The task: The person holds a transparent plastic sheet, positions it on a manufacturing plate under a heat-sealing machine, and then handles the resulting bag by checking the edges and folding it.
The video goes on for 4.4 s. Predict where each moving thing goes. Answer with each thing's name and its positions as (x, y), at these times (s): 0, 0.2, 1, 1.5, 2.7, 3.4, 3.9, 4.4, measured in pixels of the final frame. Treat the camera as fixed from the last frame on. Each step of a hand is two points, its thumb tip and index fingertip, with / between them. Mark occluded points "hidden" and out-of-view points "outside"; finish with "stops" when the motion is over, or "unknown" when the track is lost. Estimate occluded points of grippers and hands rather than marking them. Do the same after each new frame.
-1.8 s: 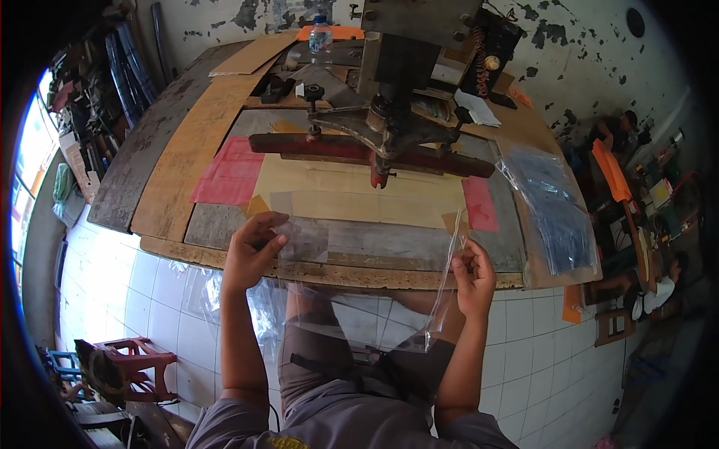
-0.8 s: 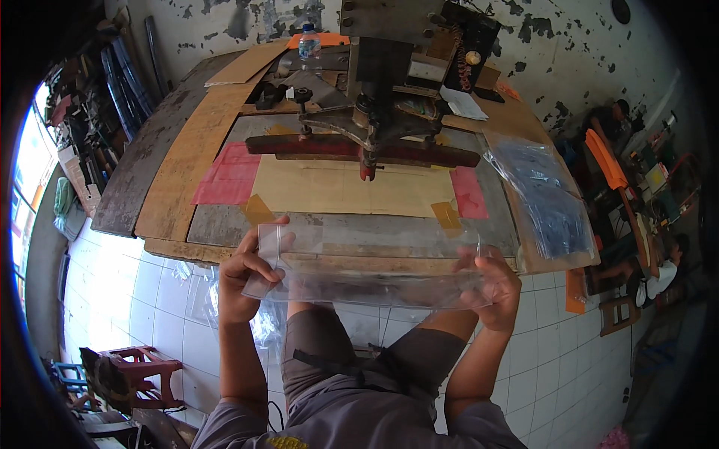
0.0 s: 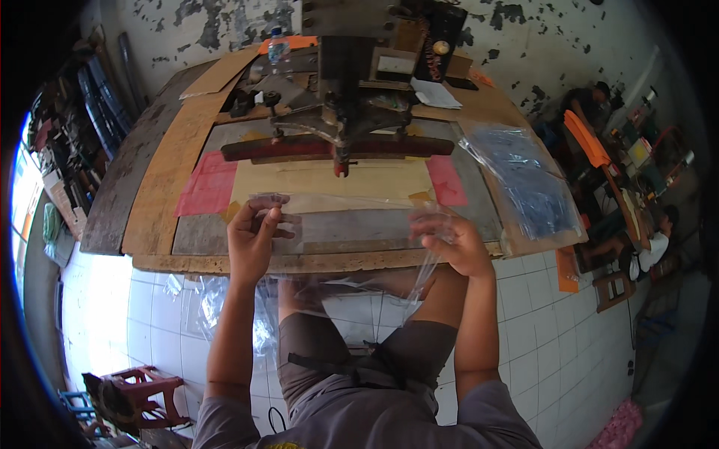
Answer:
transparent plastic bag: (348, 249) (355, 276) (359, 275) stops
left hand: (275, 208)/(277, 204) (281, 227)/(281, 223) (284, 229)/(276, 200) (288, 232)/(289, 217) (283, 230)/(282, 230) stops
right hand: (423, 240)/(420, 234) (422, 235)/(421, 232) (432, 225)/(426, 233) (437, 219)/(432, 231) stops

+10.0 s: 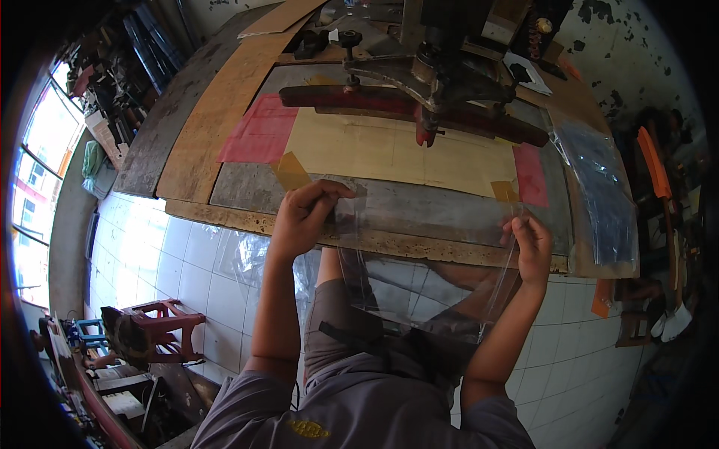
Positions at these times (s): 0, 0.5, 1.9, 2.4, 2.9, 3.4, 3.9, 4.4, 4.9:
transparent plastic bag: (425, 264) (425, 264) (423, 261) (431, 255) (438, 269) (483, 358) (466, 295) (431, 288) (555, 324)
left hand: (330, 196)/(345, 193) (328, 195)/(345, 194) (344, 202)/(350, 186) (359, 210)/(345, 188) (363, 227)/(365, 195) (384, 309)/(380, 295) (273, 430)/(260, 397) (223, 342)/(214, 302) (478, 230)/(466, 168)
right hand: (516, 219)/(507, 227) (516, 218)/(507, 227) (518, 219)/(508, 224) (523, 220)/(514, 215) (515, 243)/(522, 215) (452, 437)/(472, 432) (418, 347)/(425, 324) (435, 374)/(457, 337) (570, 387)/(582, 277)

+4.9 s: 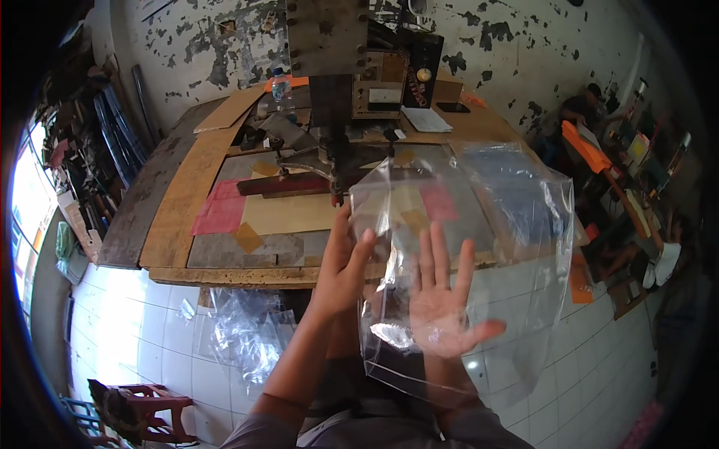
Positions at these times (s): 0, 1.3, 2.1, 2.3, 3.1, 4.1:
transparent plastic bag: (461, 281) (504, 260) (488, 250) (484, 259) (473, 259) (486, 255)
left hand: (371, 233)/(358, 198) (448, 224)/(477, 191) (422, 217)/(454, 178) (427, 215)/(460, 183) (431, 217)/(452, 195) (423, 213)/(452, 200)
right hand: (507, 327)/(463, 235) (439, 251)/(502, 215) (450, 253)/(431, 213) (418, 252)/(427, 207) (427, 252)/(423, 212) (467, 252)/(507, 219)

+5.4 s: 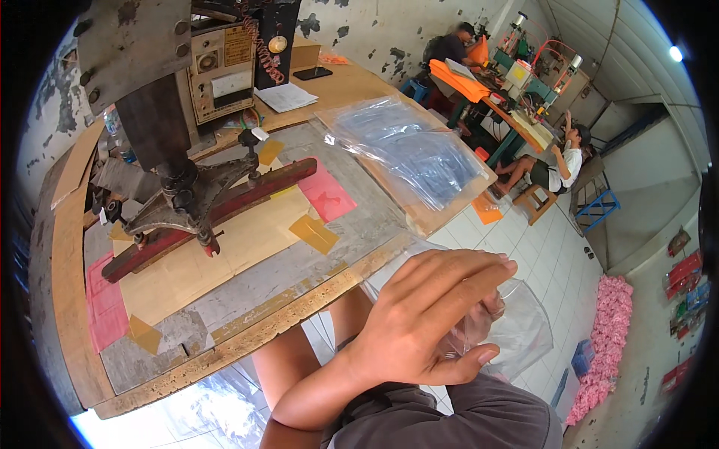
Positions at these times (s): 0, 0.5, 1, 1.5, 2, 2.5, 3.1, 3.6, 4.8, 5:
transparent plastic bag: (477, 314) (477, 312) (487, 303) (489, 302) (507, 302) (514, 304) (482, 261) (444, 245) (417, 260) (416, 262)
left hand: (490, 344)/(504, 265) (483, 351)/(503, 261) (484, 349)/(502, 249) (494, 353)/(489, 247) (495, 348)/(496, 245) (512, 359)/(518, 260) (382, 251)/(371, 181) (331, 252)/(344, 170) (350, 213)/(359, 175) (339, 206)/(358, 177)
right hand: (430, 336)/(454, 282) (457, 334)/(485, 264) (471, 336)/(498, 252) (481, 315)/(488, 237) (463, 304)/(474, 228) (470, 312)/(503, 239) (579, 263)/(587, 204) (388, 255)/(418, 187) (441, 249)/(372, 200) (415, 279)/(396, 217)

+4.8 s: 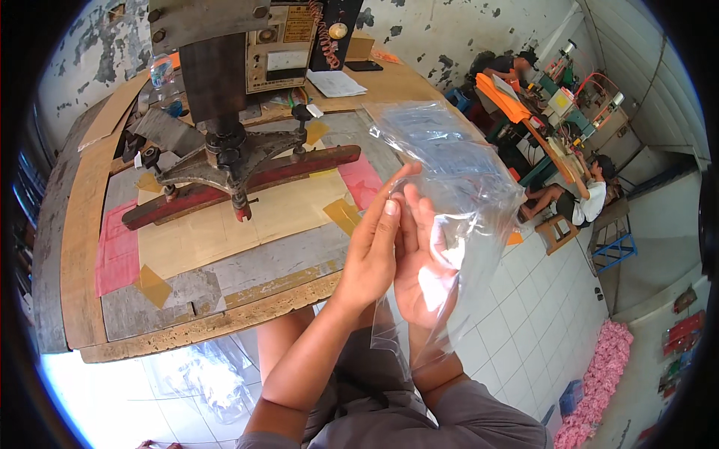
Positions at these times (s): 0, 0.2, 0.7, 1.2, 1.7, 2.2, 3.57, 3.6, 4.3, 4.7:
transparent plastic bag: (449, 258) (449, 260) (448, 264) (446, 264) (445, 262) (442, 263) (438, 271) (438, 272) (433, 251) (499, 284)
left hand: (395, 201)/(408, 168) (384, 193)/(405, 169) (388, 197)/(405, 174) (383, 195)/(401, 171) (375, 194)/(397, 171) (372, 196)/(388, 173) (378, 211)/(400, 187) (376, 210)/(399, 189) (353, 199)/(359, 200) (358, 189)/(373, 173)
right hand: (475, 251)/(416, 194) (446, 276)/(438, 212) (455, 252)/(450, 191) (449, 256)/(449, 198) (420, 245)/(408, 187) (420, 234)/(392, 197) (484, 256)/(421, 205) (483, 257)/(421, 205) (501, 229)/(518, 200) (528, 277)/(545, 249)

